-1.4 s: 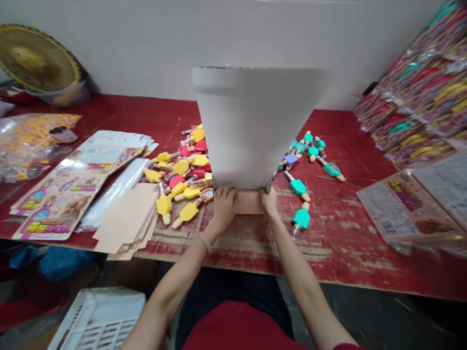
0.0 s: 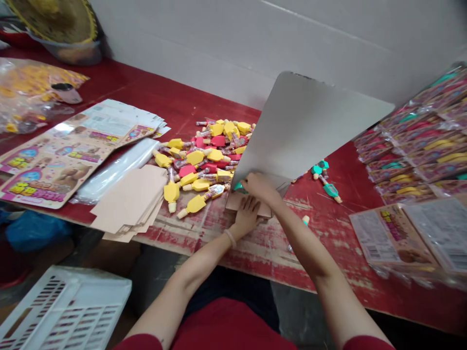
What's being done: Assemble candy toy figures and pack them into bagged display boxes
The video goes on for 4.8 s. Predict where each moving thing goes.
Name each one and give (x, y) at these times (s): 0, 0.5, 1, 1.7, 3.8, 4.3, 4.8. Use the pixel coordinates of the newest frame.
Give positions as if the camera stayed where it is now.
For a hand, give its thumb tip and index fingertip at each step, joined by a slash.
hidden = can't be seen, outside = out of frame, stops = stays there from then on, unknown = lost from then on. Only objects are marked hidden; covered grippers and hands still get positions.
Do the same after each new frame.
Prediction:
cardboard display box with printed lid: (286, 149) (283, 153) (287, 148) (281, 151) (241, 149) (241, 154) (242, 158)
green candy toy: (239, 186) (241, 186) (243, 183) hidden (225, 192) stops
green candy toy: (305, 223) (305, 223) (295, 224) (237, 191) (229, 199) (226, 201) (222, 203)
purple candy toy: (303, 174) (303, 174) (303, 174) (303, 174) (303, 174) (282, 225) (312, 251)
left hand: (263, 218)/(261, 207) (246, 172)/(243, 170) (248, 172)/(243, 174) (244, 173)/(244, 173) (218, 182)/(212, 189) unknown
right hand: (243, 181)/(246, 184) (254, 188)/(256, 183) (297, 217)/(299, 214) (244, 189)/(239, 181) (288, 170)/(294, 171) (284, 227)/(272, 211) (303, 254)/(313, 252)

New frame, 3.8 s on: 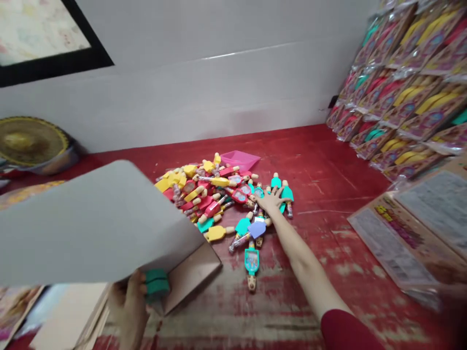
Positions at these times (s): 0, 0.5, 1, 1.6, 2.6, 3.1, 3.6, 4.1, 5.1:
cardboard display box with printed lid: (128, 238) (149, 231) (165, 225) (175, 210) (181, 214) (177, 209) (169, 210) (170, 208) (119, 244)
green candy toy: (155, 276) (155, 278) (155, 280) (154, 286) (157, 276) hidden hidden hidden hidden
green candy toy: (158, 287) (154, 292) (150, 297) (149, 299) (157, 289) hidden hidden hidden hidden
green candy toy: (252, 261) (252, 261) (252, 261) outside outside stops
purple candy toy: (257, 229) (255, 272) (308, 299) (299, 317) stops
yellow candy toy: (97, 331) (97, 331) (97, 331) (97, 331) (97, 331) (147, 308) hidden hidden (136, 284)
right hand: (255, 193)/(265, 189) (264, 278)/(244, 258) (296, 316)/(313, 304) outside/(211, 332) (178, 299)/(178, 279) (205, 300)/(198, 279) (206, 304)/(198, 280) (204, 303)/(197, 279) (237, 233)/(240, 223)

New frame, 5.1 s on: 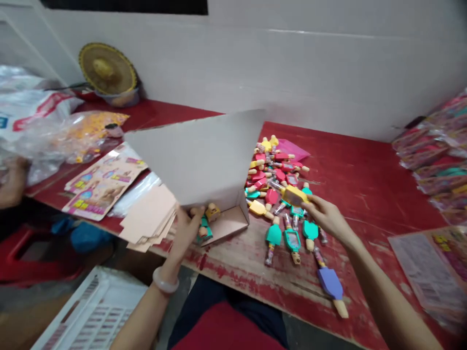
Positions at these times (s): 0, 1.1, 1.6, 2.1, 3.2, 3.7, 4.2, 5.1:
cardboard display box with printed lid: (207, 175) (212, 174) (215, 172) (218, 170) (213, 173) (209, 172) (207, 176) (211, 173)
yellow candy toy: (294, 195) (212, 217) stops
yellow candy toy: (257, 207) (257, 207) (240, 235) (215, 228) stops
red candy toy: (272, 197) (272, 197) (272, 197) (272, 197) (226, 217) (222, 210) (225, 206) (225, 206)
right hand: (302, 202)/(300, 197) (265, 213)/(267, 208) (255, 238)/(251, 233) (215, 234)/(219, 229) (234, 215)/(236, 218) (222, 204)/(225, 206) (245, 191)/(249, 190) (246, 235)/(239, 232)

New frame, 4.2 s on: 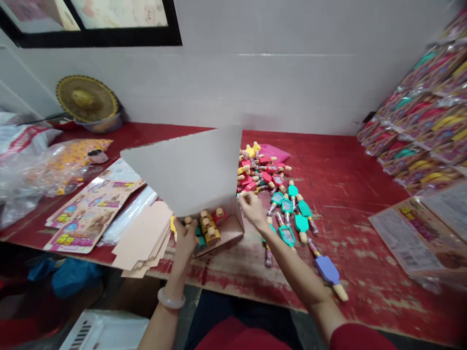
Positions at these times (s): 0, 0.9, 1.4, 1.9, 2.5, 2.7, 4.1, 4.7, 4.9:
cardboard display box with printed lid: (198, 187) (201, 184) (198, 182) (199, 179) (201, 180) (200, 179) (196, 183) (191, 182) (190, 179)
purple candy toy: (327, 269) (327, 269) (327, 269) (278, 253) (230, 237) (226, 230) stops
red candy toy: hidden (231, 235) (220, 218) stops
red candy toy: hidden hidden hidden hidden hidden hidden (258, 208) (229, 212) (228, 211)
right hand: (236, 195)/(240, 195) (243, 237)/(236, 236) (241, 221)/(242, 212) unknown

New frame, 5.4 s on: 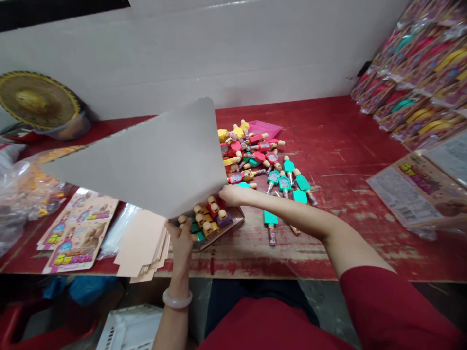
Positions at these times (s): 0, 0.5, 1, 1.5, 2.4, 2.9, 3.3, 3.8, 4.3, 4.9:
cardboard display box with printed lid: (174, 176) (175, 177) (178, 180) (178, 177) (175, 179) (185, 177) (185, 181) (187, 178) (229, 251) (215, 216)
red candy toy: hidden (235, 179) (235, 179) (238, 209) (231, 205) (231, 205) (231, 205) (231, 205) hidden hidden
red candy toy: hidden (271, 158) (271, 158) (271, 158) (271, 158) (278, 197) (243, 219) (235, 209) hidden hidden
right hand: (224, 202)/(224, 201) (253, 187)/(250, 179) (244, 178)/(244, 172) (257, 214)/(245, 212) (270, 162)/(275, 157) (291, 198)/(285, 192) (263, 216)/(244, 221) (243, 208)/(235, 201) unknown

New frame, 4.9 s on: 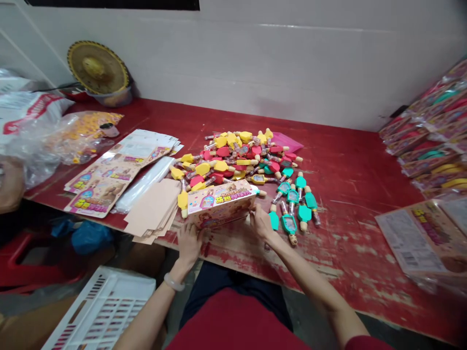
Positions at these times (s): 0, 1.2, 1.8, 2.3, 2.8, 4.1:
cardboard display box with printed lid: (222, 206) (218, 202) (229, 224) (238, 228) stops
clear plastic bag: hidden hidden hidden (147, 180) (126, 171) (303, 137)
left hand: (204, 229)/(199, 230) (179, 214)/(173, 209) (234, 259)/(234, 242) (134, 197)/(133, 199) (114, 146)/(114, 155) (174, 160)/(169, 147)
right hand: (252, 214)/(250, 210) (213, 195)/(217, 182) (213, 195)/(218, 180) (198, 229)/(197, 221) (198, 228)/(192, 217) (322, 69)/(319, 78)

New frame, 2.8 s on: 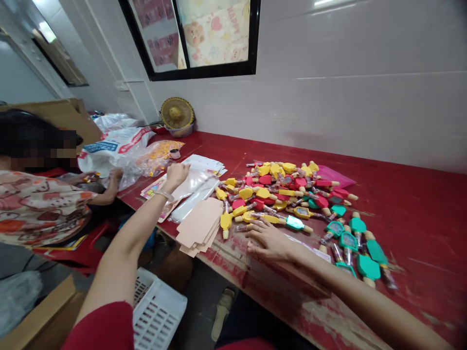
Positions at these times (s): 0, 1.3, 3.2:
clear plastic bag: (191, 185) (381, 176) hidden
left hand: (189, 166)/(186, 172) (233, 181)/(230, 170) unknown
right hand: (248, 249)/(241, 236) (415, 129)/(411, 134) unknown

